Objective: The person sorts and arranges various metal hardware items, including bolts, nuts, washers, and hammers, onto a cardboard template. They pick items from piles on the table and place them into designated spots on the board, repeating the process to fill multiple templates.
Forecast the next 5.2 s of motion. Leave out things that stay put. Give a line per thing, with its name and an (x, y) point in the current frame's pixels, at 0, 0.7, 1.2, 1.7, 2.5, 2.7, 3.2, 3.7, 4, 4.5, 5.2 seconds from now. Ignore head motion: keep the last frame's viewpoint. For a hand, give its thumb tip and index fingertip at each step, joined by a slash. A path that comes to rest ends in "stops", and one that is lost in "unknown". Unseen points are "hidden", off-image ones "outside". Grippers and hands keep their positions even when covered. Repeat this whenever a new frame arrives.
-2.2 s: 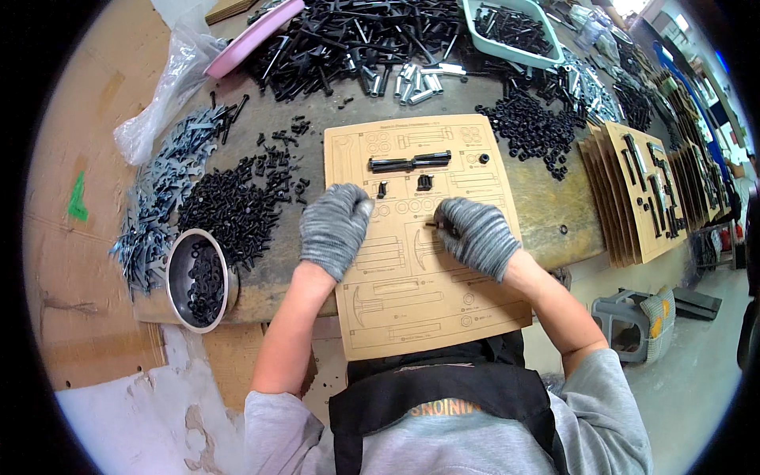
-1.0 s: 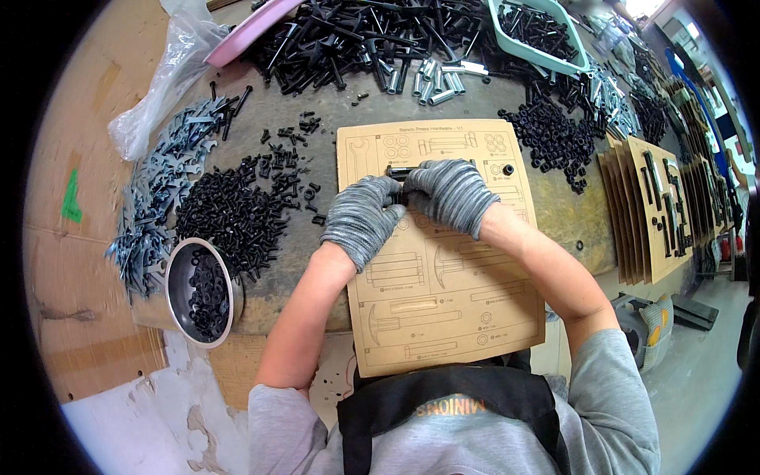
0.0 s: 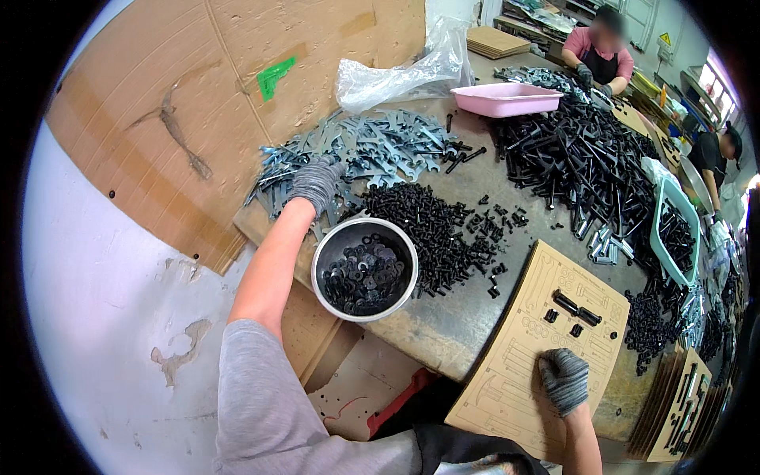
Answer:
flat silver wrench: hidden (456, 195) (577, 296) (574, 323) (558, 371) (566, 363) (560, 286) (538, 283) stops
left hand: (332, 178)/(339, 169) (444, 169)/(447, 163) (571, 300)/(572, 288) (567, 314)/(570, 295) (559, 356)/(558, 360) (561, 361)/(557, 366) (524, 304)/(525, 287) (526, 312)/(516, 297) (528, 312)/(516, 298) (462, 157)/(460, 141) (473, 177)/(474, 170)
right hand: (545, 363)/(546, 360) (543, 307)/(545, 294) (564, 321)/(558, 319) (581, 339)/(568, 342) (578, 357)/(587, 338) (568, 366)/(576, 342) (570, 268)/(567, 258) (544, 264)/(542, 254) (543, 268)/(544, 257) (615, 338)/(614, 332) (599, 341)/(600, 329)

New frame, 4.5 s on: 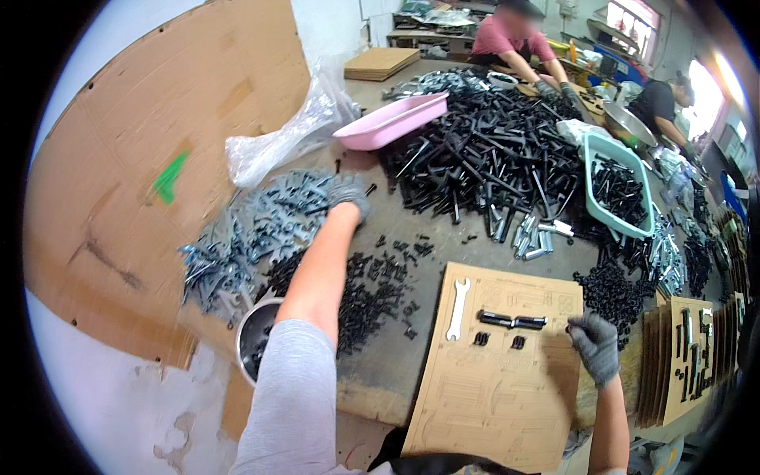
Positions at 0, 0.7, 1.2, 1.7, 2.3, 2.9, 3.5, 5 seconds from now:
pair of long black bolts: hidden (352, 219) (521, 393) (554, 335) (552, 341) (558, 343) stops
long black bolt: hidden hidden (536, 415) (568, 400) stops
left hand: (358, 199)/(354, 183) (361, 223)/(362, 214) (507, 393)/(508, 380) (551, 340)/(556, 328) (541, 340)/(544, 331) (541, 345)/(546, 331) (540, 337)/(545, 324) (443, 272)/(442, 266)
right hand: (572, 331)/(570, 325) (543, 351)/(540, 337) (520, 410)/(518, 388) (581, 363)/(582, 351) (557, 354)/(561, 345) (568, 352)/(575, 340) (553, 386)/(560, 372) (589, 366)/(586, 357)

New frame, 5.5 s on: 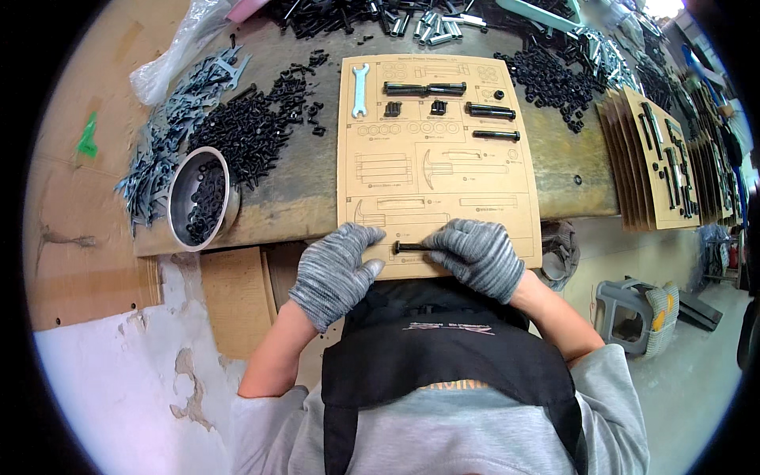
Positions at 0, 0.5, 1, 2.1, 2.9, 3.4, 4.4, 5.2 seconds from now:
black hammer-shaped T-bolt: hidden hidden hidden hidden hidden (377, 23) (417, 69) (466, 176)
black hammer-shaped T-bolt: hidden hidden hidden hidden hidden hidden (385, 137) (407, 213)
left hand: (385, 262)/(383, 232) (391, 268)/(387, 244) (379, 251)/(366, 224) (321, 90)/(316, 85) outside (391, 24)/(372, 23) (446, 89)/(438, 96) (436, 218)/(430, 193)
right hand: (433, 254)/(431, 240) (425, 265)/(422, 250) (456, 139)/(451, 124) (472, 165)/(473, 159) (470, 168)/(472, 163) (468, 170)/(470, 164) (459, 100)/(454, 68) (497, 177)/(495, 168)

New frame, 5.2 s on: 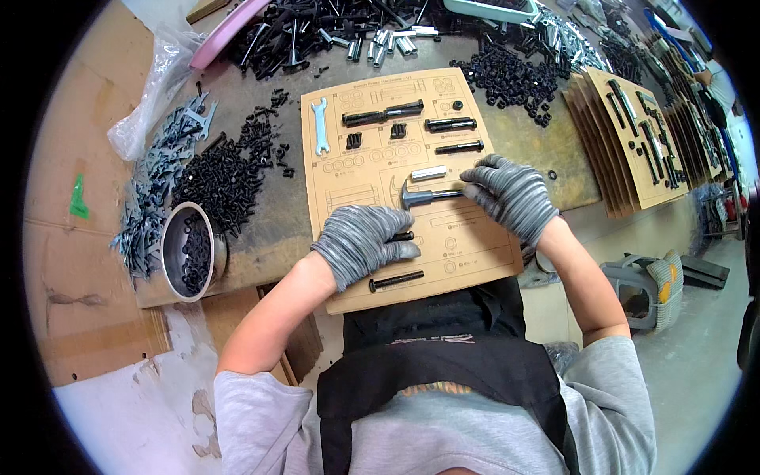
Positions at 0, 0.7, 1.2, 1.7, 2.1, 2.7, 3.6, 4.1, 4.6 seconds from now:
left hand: (411, 241)/(403, 217) (343, 281)/(333, 245) (408, 218)/(398, 187) (200, 235)/(190, 221) (198, 248)/(197, 242) (261, 148)/(263, 143) (335, 93)/(335, 89) (385, 174)/(386, 167) (395, 167)/(389, 156)
right hand: (468, 191)/(465, 181) (426, 243)/(420, 229) (468, 192)/(461, 183) (514, 167)/(510, 154) (513, 159)/(506, 149) (489, 130)/(485, 120) (374, 105)/(369, 101) (376, 106)/(383, 99) (424, 158)/(427, 152)

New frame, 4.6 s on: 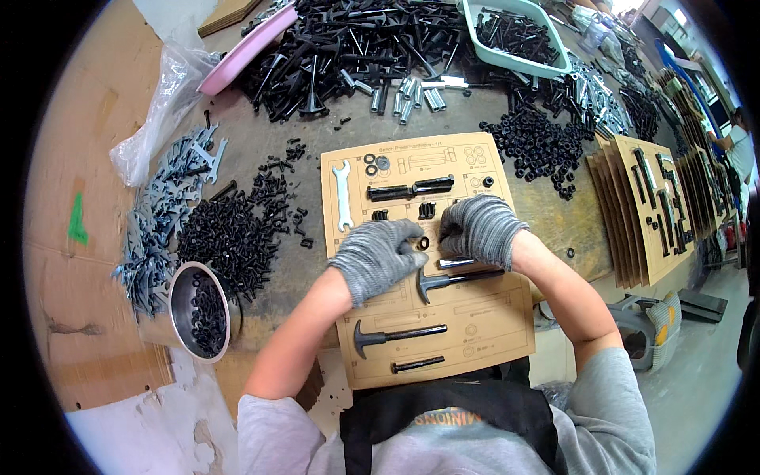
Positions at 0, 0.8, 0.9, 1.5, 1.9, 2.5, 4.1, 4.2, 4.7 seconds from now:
left hand: (420, 252)/(412, 235) (371, 173)/(368, 162) (370, 173)/(366, 162) (373, 174)/(368, 163) (371, 172)/(367, 162) (373, 173)/(369, 162) (182, 276)/(174, 261) (256, 252)/(251, 233) (414, 239)/(409, 223)
right hand: (447, 238)/(450, 230) (399, 175)/(394, 171) (402, 174)/(398, 169) (403, 170)/(410, 164) (398, 151)/(401, 146) (387, 171)/(390, 164) (456, 254)/(455, 235) (451, 258)/(452, 236) (451, 256)/(448, 232)

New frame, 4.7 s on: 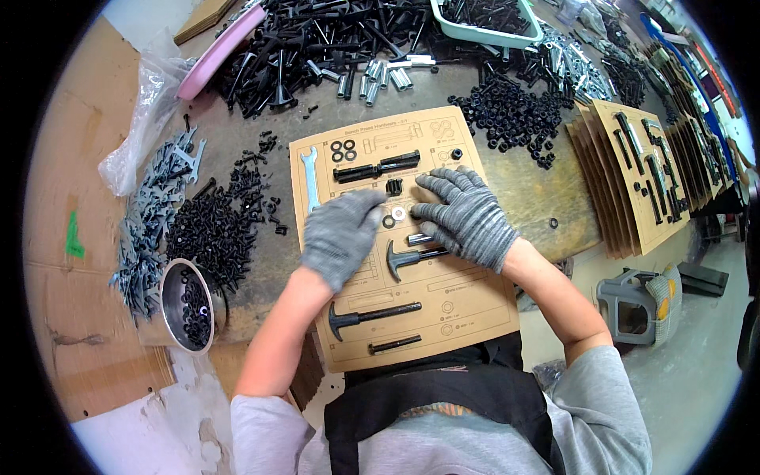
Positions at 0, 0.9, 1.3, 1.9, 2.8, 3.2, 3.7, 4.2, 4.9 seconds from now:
black flat washer: (399, 213) (383, 214) (385, 213) hidden hidden (397, 212) stops
black flat washer: (388, 221) (371, 217) hidden hidden hidden (384, 213) stops
black hex nut: hidden hidden hidden hidden (533, 176) (532, 178) hidden hidden (427, 124)
black hex nut: hidden hidden hidden hidden hidden hidden hidden (520, 155) (441, 127)
left hand: (381, 217)/(377, 202) (364, 240)/(365, 220) (374, 237)/(376, 214) (390, 236)/(395, 212) (480, 151)/(480, 136) (531, 187)/(527, 169) (513, 164)/(506, 155) (443, 132)/(437, 121) (428, 127)/(424, 116)
right hand: (421, 233)/(419, 209) (399, 241)/(391, 214) (418, 229)/(414, 204) (426, 229)/(422, 203) (541, 178)/(546, 163) (540, 182)/(540, 177) (523, 156)/(531, 150) (518, 157)/(522, 150) (444, 126)/(449, 120)

